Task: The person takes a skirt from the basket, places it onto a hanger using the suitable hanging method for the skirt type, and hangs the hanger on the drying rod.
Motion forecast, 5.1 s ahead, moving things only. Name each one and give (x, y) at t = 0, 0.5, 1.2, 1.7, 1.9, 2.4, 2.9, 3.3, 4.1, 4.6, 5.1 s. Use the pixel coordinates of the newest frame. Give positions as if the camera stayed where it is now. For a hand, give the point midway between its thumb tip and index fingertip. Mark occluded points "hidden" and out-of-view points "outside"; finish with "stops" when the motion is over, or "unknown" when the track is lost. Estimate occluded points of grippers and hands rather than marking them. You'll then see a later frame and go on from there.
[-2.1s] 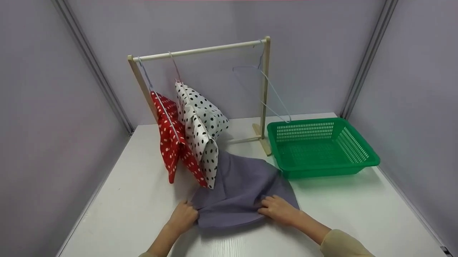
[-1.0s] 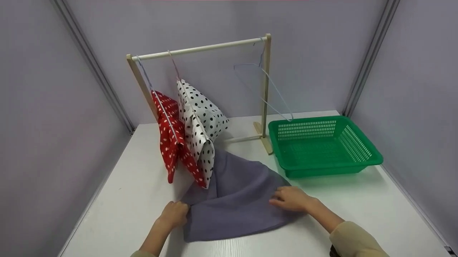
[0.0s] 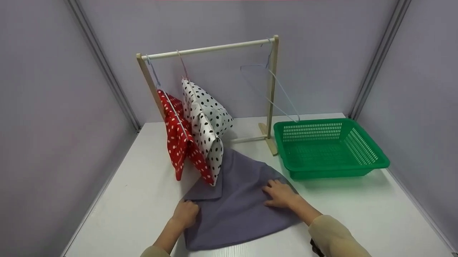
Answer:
purple skirt: (238, 202) (238, 203) (241, 198) (243, 198) (243, 198) (247, 197) (245, 198) (246, 196) (239, 198) (241, 198) (244, 196)
left hand: (192, 214) (192, 215) (191, 206) (199, 211) (213, 213) (222, 210) stops
right hand: (263, 197) (263, 196) (270, 201) (270, 200) (265, 193) (266, 173) (269, 177) (271, 171) (254, 199) (259, 177) (272, 163)

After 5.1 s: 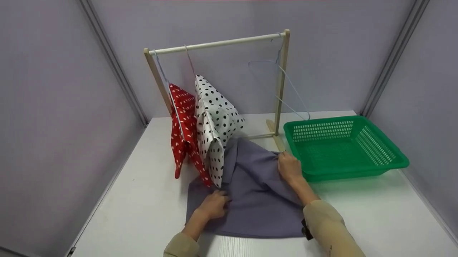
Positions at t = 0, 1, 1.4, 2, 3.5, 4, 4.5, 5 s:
purple skirt: (252, 193) (250, 197) (264, 190) (265, 193) (252, 202) (257, 195) stops
right hand: (280, 160) (259, 168) (234, 183) (237, 182) (242, 184) (276, 206) (277, 202) (285, 199)

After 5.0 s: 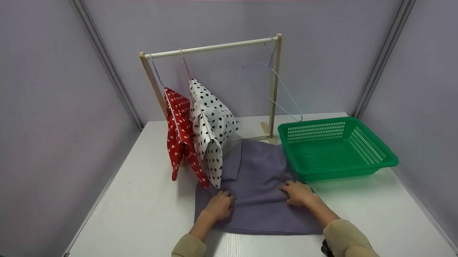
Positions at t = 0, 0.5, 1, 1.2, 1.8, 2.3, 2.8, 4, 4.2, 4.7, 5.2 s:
purple skirt: (258, 190) (259, 189) (262, 187) (265, 186) (270, 185) (270, 184) (274, 184) stops
light blue wire hanger: (271, 81) (271, 81) (271, 81) (271, 81) (271, 81) (271, 81) (271, 81) (268, 80) (267, 81) (270, 82) (262, 71)
left hand: (231, 204) (238, 205) (244, 204) (246, 202) (252, 182) (276, 143) (302, 129) (265, 111) (262, 115) (265, 114) (260, 107)
right hand: (282, 195) (289, 194) (293, 187) (294, 186) (291, 190) (294, 192) stops

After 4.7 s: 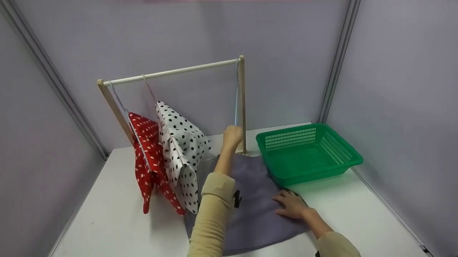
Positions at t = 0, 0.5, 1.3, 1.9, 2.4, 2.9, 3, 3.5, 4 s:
purple skirt: (253, 204) (253, 204) (253, 204) (250, 204) (253, 201) (249, 194) (252, 190) (248, 200) (239, 206)
light blue wire hanger: (237, 100) (228, 90) (217, 141) (216, 150) (208, 149) (205, 149) (206, 149) (224, 166) (215, 175)
left hand: (236, 132) (230, 126) (213, 178) (209, 190) (205, 189) (203, 189) (203, 189) (216, 206) (210, 213)
right hand: (273, 205) (273, 205) (272, 206) (215, 243) (222, 218) (251, 177) (256, 170) (254, 175) (253, 179)

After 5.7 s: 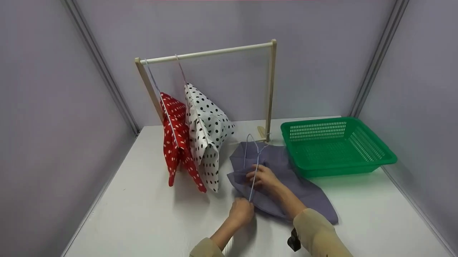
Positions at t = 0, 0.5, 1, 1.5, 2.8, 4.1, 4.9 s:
purple skirt: (282, 182) (274, 186) (275, 188) (271, 187) (261, 190) (262, 187) (255, 183)
light blue wire hanger: hidden (260, 168) (262, 170) (264, 174) (264, 165) (268, 164) (274, 160)
right hand: (252, 171) (261, 160) (261, 160) (263, 167) (260, 159) (266, 161) (271, 157)

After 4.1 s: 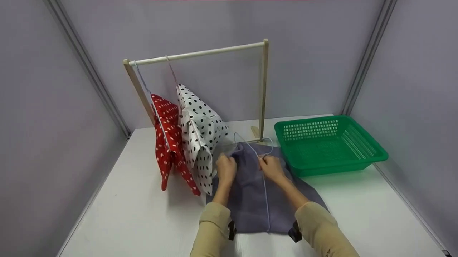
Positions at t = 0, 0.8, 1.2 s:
left hand: (229, 160) (204, 151) unknown

